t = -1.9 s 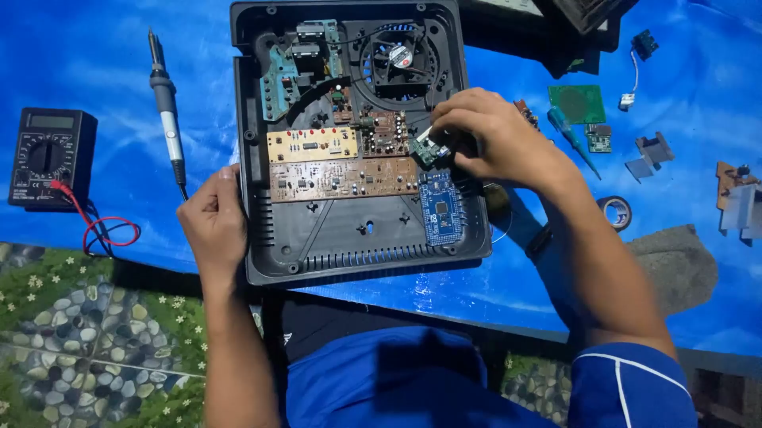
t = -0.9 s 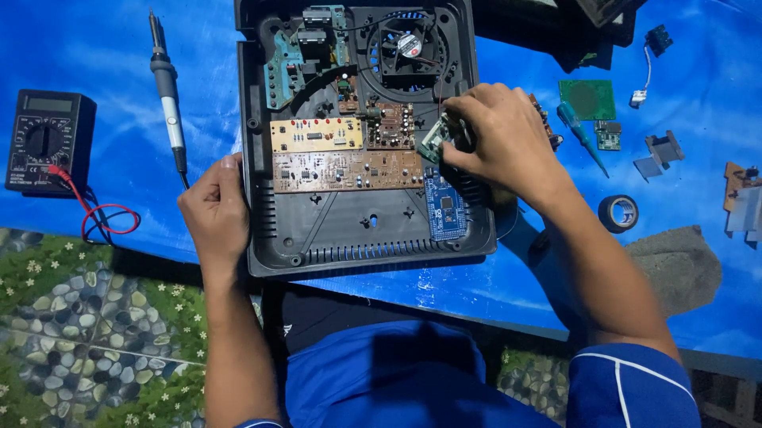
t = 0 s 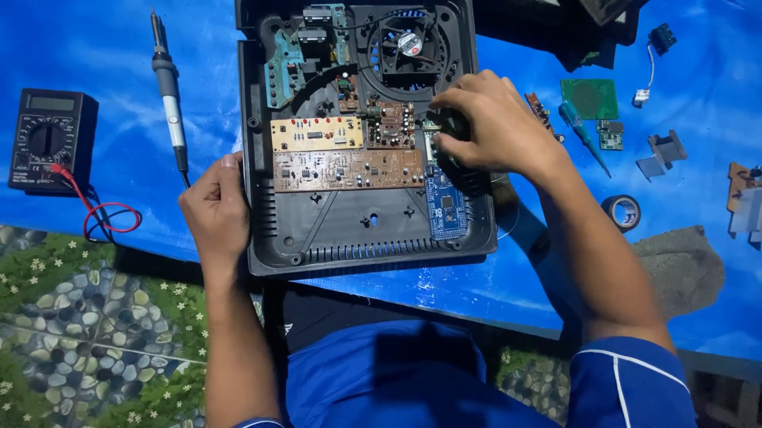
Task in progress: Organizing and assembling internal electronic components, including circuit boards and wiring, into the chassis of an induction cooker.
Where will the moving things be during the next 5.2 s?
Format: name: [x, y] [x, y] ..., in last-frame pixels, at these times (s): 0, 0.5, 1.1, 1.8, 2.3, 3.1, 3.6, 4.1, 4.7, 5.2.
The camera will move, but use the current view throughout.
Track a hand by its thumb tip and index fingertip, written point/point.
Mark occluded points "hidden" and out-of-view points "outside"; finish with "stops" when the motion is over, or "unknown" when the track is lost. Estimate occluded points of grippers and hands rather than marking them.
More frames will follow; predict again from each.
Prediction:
right hand: [444, 140]/[439, 105] [435, 100]/[444, 99] [457, 140]/[448, 123] [435, 141]/[437, 125] [438, 139]/[439, 123] [433, 123]/[435, 110] [442, 151]/[441, 103] [454, 157]/[438, 110] stops

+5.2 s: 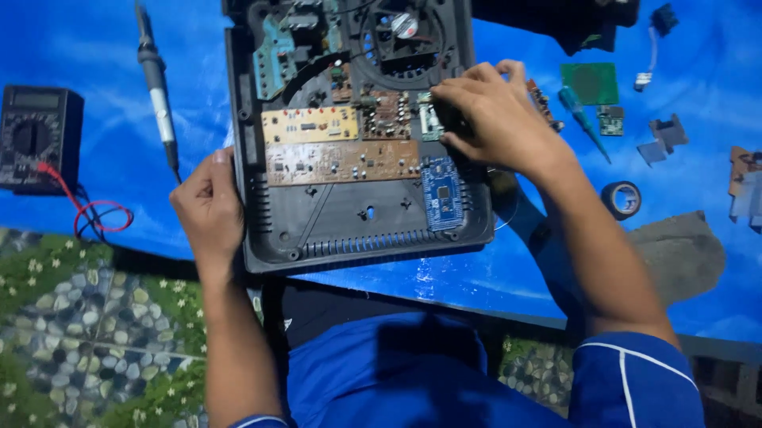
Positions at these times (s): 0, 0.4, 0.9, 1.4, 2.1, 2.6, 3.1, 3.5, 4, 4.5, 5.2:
black induction cooker chassis: [357, 119] [353, 121] [349, 123] [342, 124] [350, 125] stops
blue Arduino board: [442, 194] [442, 194] [442, 194] [442, 194] [442, 194] [440, 195] [439, 195] [439, 183] [440, 189] [443, 195] [458, 192]
right hand: [453, 138]/[435, 87] [451, 137]/[442, 89] [514, 94]/[512, 63] [606, 135]/[621, 100] [488, 185]/[478, 132] [458, 198]/[448, 155] [457, 189]/[448, 152] [460, 172]/[451, 146] [459, 187]/[451, 152] [455, 203]/[444, 153] [463, 204]/[455, 146]

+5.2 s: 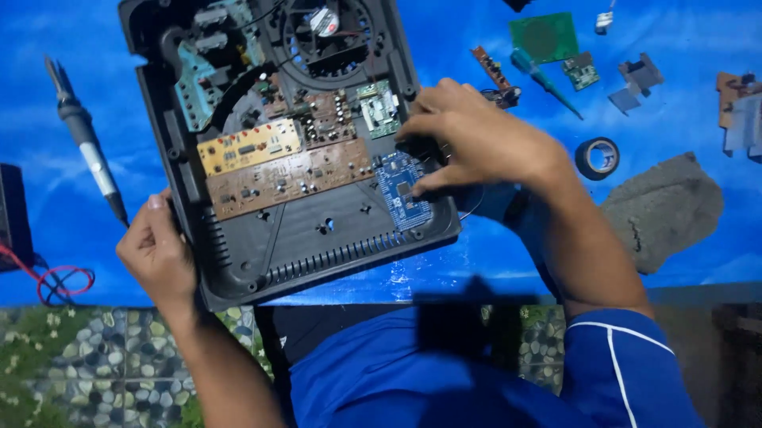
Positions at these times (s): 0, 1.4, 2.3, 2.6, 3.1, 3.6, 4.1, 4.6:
black induction cooker chassis: [292, 133] [286, 145] [269, 154] stops
green circuit board with spiral pattern: [544, 37] [347, 196] [249, 261] [243, 267] [231, 271] [229, 272] [222, 277] [230, 275]
left hand: [155, 203]/[173, 191] [142, 208]/[160, 194] [142, 213]/[171, 206] [141, 216]/[168, 205] [142, 216]/[166, 202] [136, 217]/[159, 201] [136, 219]/[164, 204] [134, 216]/[165, 204]
right hand: [422, 195]/[403, 136] [383, 225]/[347, 157] [293, 270]/[277, 235] [283, 278]/[280, 246] [273, 287]/[269, 251] [266, 288]/[271, 253] [257, 286]/[240, 264] [276, 284]/[255, 243]

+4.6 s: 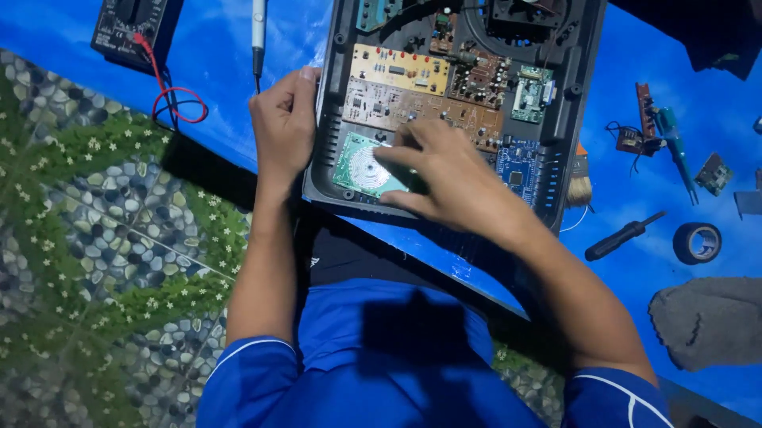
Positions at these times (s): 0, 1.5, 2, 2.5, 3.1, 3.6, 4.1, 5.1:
black induction cooker chassis: [450, 77] [467, 71] [450, 65] [442, 63] [446, 64] [449, 64] [453, 68] [466, 64]
green circuit board with spiral pattern: [371, 169] [616, 95] outside outside outside stops
small brown and green circuit board: hidden hidden hidden hidden hidden outside [751, 44] [685, 94]
left hand: [308, 71]/[329, 76] [323, 64]/[331, 60] [312, 60]/[322, 55] [309, 60]/[320, 61] [312, 57]/[319, 54] [310, 59]/[321, 57] [315, 63]/[323, 53] [321, 59]/[330, 56]
right hand: [384, 201]/[381, 155] [636, 100]/[651, 46] outside [742, 177]/outside outside outside [720, 52]/outside [703, 93]/[709, 78]

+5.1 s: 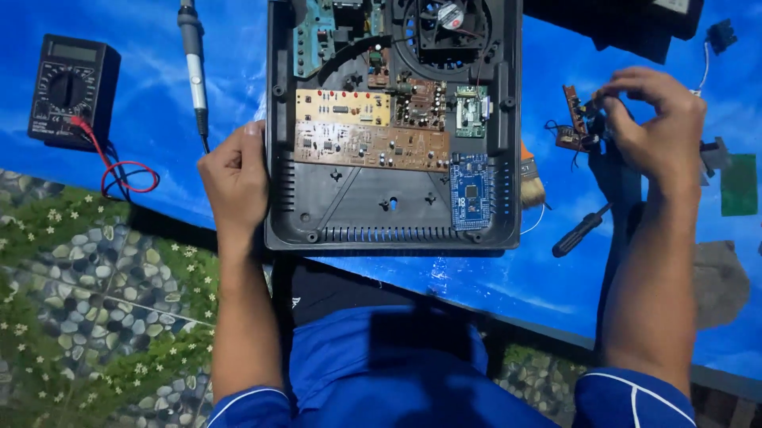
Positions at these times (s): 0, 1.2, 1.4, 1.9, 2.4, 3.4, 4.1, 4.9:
small transformer board with wires: [573, 139] [573, 139] [582, 140] [609, 150] [594, 145] stops
left hand: [253, 128]/[263, 121] [266, 122]/[276, 114] [270, 123]/[278, 117] [260, 126]/[271, 121] [248, 133]/[260, 126] [239, 130]/[274, 141] [246, 138]/[260, 127] [247, 137]/[262, 128]
right hand: [610, 101]/[611, 88] [691, 144]/[692, 125] [711, 150]/[712, 129] [631, 152]/[631, 129] [414, 170]/[399, 130] [408, 164]/[386, 139] [390, 131]/[368, 110] [374, 127]/[372, 117]

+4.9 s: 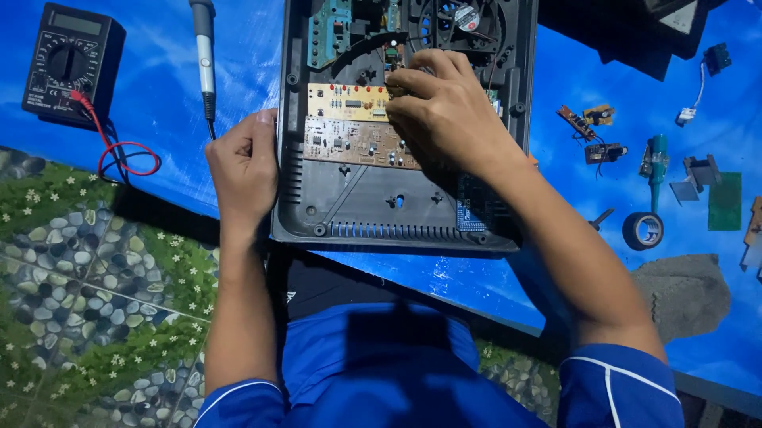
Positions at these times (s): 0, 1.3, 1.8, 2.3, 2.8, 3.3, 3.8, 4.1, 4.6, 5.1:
black induction cooker chassis: [405, 105] [403, 105] [405, 108] [403, 103] [404, 94] [403, 90] stops
left hand: [265, 116]/[280, 108] [263, 120]/[279, 112] [266, 119]/[279, 109] [261, 118]/[270, 112] [251, 108]/[279, 121] [256, 111]/[283, 114] [256, 111]/[284, 116] [257, 106]/[286, 121] [254, 101]/[266, 94] [283, 148]/[303, 135]
right hand: [393, 116]/[391, 106] [392, 115]/[394, 108] [545, 97]/[550, 68] [495, 111]/[496, 79] [439, 122]/[438, 83] [438, 123]/[434, 78] [477, 110]/[485, 60] [502, 162]/[512, 121] [497, 149]/[511, 106] [429, 164]/[417, 138]

